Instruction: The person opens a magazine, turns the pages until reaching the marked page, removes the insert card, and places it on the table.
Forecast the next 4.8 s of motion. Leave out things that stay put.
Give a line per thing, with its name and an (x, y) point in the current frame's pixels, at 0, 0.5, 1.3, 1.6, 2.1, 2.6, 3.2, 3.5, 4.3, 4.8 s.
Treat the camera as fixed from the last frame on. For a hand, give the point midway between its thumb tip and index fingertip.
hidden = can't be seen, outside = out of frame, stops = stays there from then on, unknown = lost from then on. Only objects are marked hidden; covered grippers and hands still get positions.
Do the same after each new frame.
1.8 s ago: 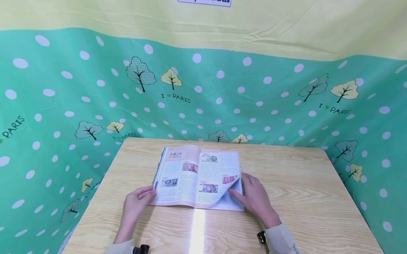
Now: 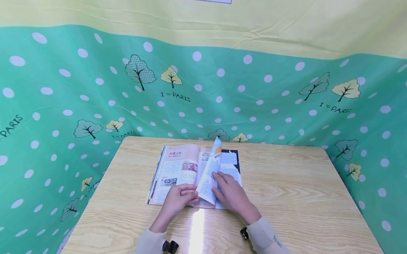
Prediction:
left hand: (194, 193) (173, 191) (149, 195) (145, 197) (144, 196) (145, 191) (158, 187) (172, 186) (192, 189) (185, 189)
right hand: (210, 182) (214, 188) (212, 201) (213, 202) (220, 198) (234, 185) (228, 181) (220, 180) (208, 182) (210, 184)

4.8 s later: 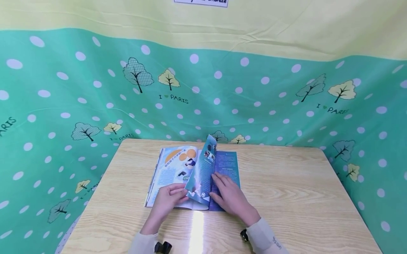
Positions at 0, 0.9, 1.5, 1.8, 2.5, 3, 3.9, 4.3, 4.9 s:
left hand: (183, 191) (146, 196) (142, 195) (142, 194) (142, 193) (157, 189) (186, 192) (175, 192) (147, 196)
right hand: (209, 186) (209, 202) (221, 196) (228, 188) (227, 185) (216, 183) (203, 186) (207, 188) (208, 201)

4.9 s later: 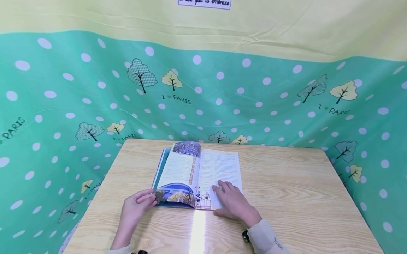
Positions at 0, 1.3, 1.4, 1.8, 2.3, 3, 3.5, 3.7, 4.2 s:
left hand: (150, 195) (145, 195) (145, 195) (147, 194) (149, 191) (164, 187) (179, 185) (185, 185) (192, 188)
right hand: (210, 201) (212, 202) (213, 202) (217, 202) (230, 188) (229, 183) (217, 182) (213, 183) (208, 185)

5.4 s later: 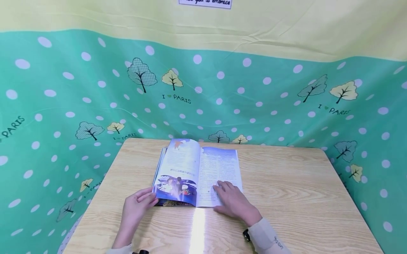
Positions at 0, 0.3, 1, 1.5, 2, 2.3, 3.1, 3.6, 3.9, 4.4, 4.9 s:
left hand: (150, 194) (147, 196) (143, 194) (153, 190) (165, 187) (168, 186) (188, 187) (185, 188) (171, 188) (154, 194) (147, 196)
right hand: (211, 199) (212, 199) (223, 199) (234, 187) (233, 188) (229, 188) (210, 186) (211, 186) (213, 192) (215, 198) (216, 199)

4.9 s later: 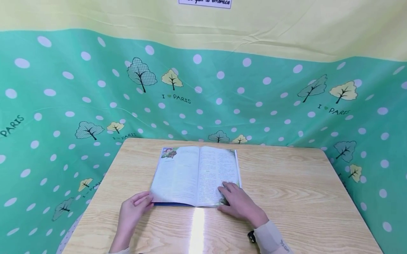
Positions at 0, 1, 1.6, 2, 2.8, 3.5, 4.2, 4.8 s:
left hand: (147, 196) (146, 192) (158, 190) (167, 187) (186, 183) (168, 184) (148, 190) (146, 194)
right hand: (215, 199) (230, 195) (234, 187) (225, 185) (209, 184) (193, 190) (216, 187) (230, 183)

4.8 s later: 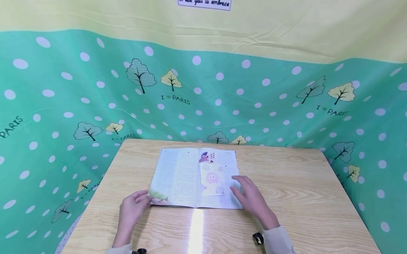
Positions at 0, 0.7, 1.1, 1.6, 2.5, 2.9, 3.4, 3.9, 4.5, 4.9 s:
pale pink insert card: (212, 179) (212, 179) (212, 179) (212, 179) (212, 178) (211, 178) (212, 178) (214, 179) (222, 177) (233, 176)
left hand: (145, 196) (140, 195) (154, 190) (174, 192) (184, 190) (183, 190) (182, 190) (181, 192) stops
right hand: (230, 184) (231, 183) (229, 179) (224, 178) (222, 180) (222, 182) (223, 181) (225, 178) (232, 177) (244, 177)

